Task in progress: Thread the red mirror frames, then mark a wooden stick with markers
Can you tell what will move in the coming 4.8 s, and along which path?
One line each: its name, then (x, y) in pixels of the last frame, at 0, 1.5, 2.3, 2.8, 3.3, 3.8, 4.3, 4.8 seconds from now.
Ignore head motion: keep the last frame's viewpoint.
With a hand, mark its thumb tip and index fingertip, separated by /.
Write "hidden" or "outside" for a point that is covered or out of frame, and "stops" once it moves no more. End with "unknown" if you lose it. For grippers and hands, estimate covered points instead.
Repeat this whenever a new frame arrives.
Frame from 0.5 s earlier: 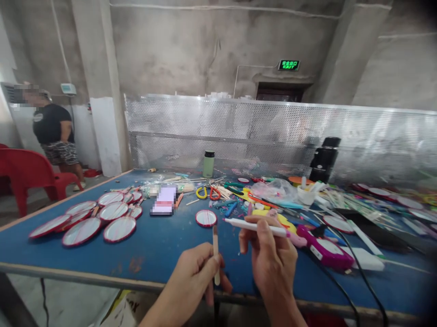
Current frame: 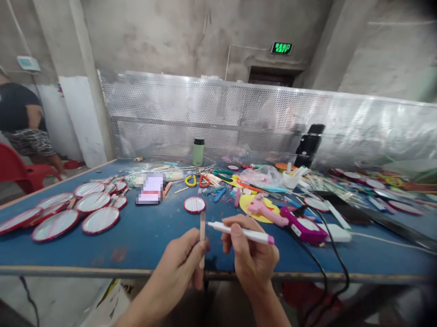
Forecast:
right hand: (233, 222)/(224, 224) (228, 228)/(220, 237) (229, 228)/(221, 237) stops

